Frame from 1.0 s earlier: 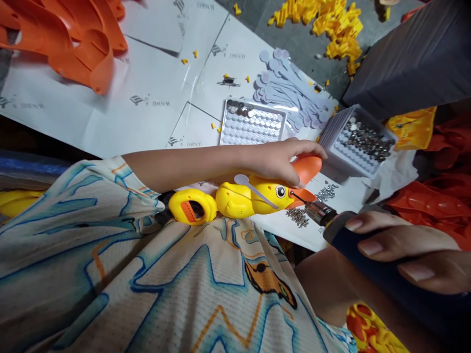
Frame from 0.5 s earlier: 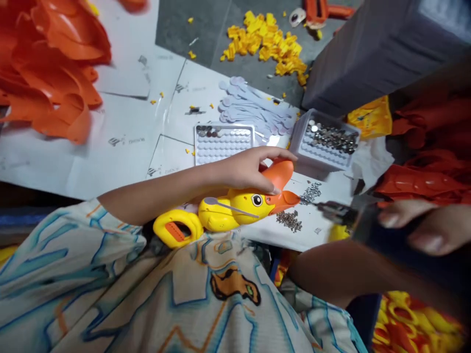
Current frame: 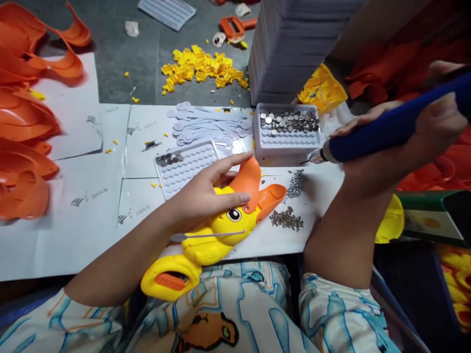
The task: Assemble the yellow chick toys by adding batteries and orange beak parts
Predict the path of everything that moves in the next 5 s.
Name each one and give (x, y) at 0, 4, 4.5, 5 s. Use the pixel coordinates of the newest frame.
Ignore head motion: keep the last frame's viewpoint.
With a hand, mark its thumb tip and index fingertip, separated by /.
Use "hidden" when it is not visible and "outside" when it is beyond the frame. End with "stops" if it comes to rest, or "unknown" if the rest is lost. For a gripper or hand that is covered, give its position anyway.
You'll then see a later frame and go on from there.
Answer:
yellow chick toy with orange beak and grey strap: (212, 238) (212, 232) (212, 232) (212, 248)
blue electric screwdriver: (394, 127) hidden hidden (402, 139)
left hand: (253, 201)/(254, 154) (230, 177)/(236, 168) (231, 174)/(230, 175) (230, 197)/(263, 194)

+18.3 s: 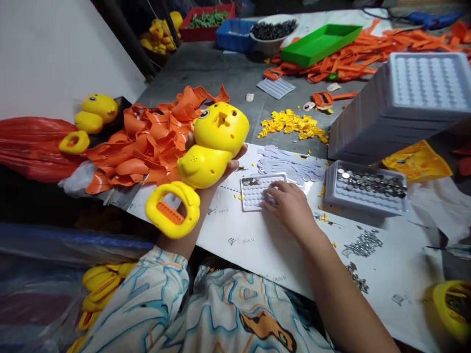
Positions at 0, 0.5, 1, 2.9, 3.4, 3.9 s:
yellow chick toy: hidden (224, 180) (236, 199) hidden (243, 207) hidden
silver button battery: hidden (273, 188) (286, 184) hidden hidden hidden
right hand: (263, 199)/(264, 194) (276, 196)/(273, 195) (283, 187)/(281, 188) (278, 189)/(276, 192) (278, 196)/(279, 198) (280, 193)/(286, 182)

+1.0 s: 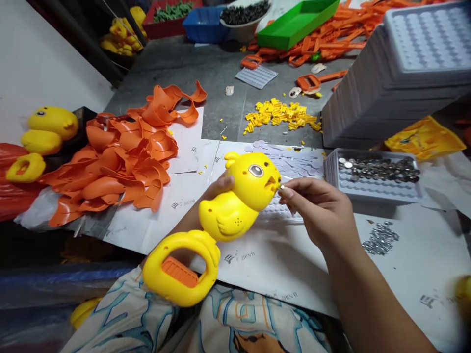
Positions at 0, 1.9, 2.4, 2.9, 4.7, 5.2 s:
yellow chick toy: (224, 214) hidden (235, 224) hidden hidden (219, 189)
right hand: (280, 191)/(278, 191) (274, 194)/(272, 196) (275, 203)/(276, 204) (277, 200)/(283, 186) (254, 133)/(244, 133) (252, 156)/(258, 150)

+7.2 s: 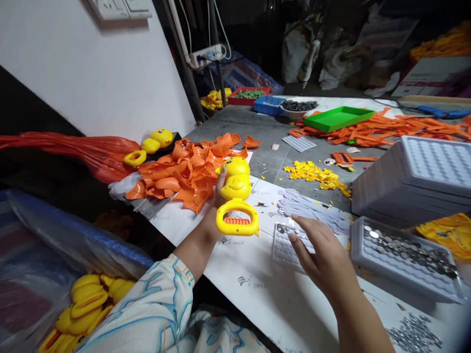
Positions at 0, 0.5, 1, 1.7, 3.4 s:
yellow chick toy: (236, 188) (245, 232) (269, 252) (279, 258) (262, 231)
small yellow battery cover: hidden (280, 213) (300, 224) (300, 229) hidden
orange beak part: hidden (297, 182) (354, 220) (329, 218) (296, 185)
left hand: (233, 178)/(241, 173) (247, 192)/(285, 192) (274, 218)/(296, 214) (283, 217)/(301, 226) (256, 189)/(282, 195)
right hand: (292, 235)/(292, 219) (335, 218)/(338, 205) (361, 218)/(353, 208) (341, 218)/(327, 207) unknown

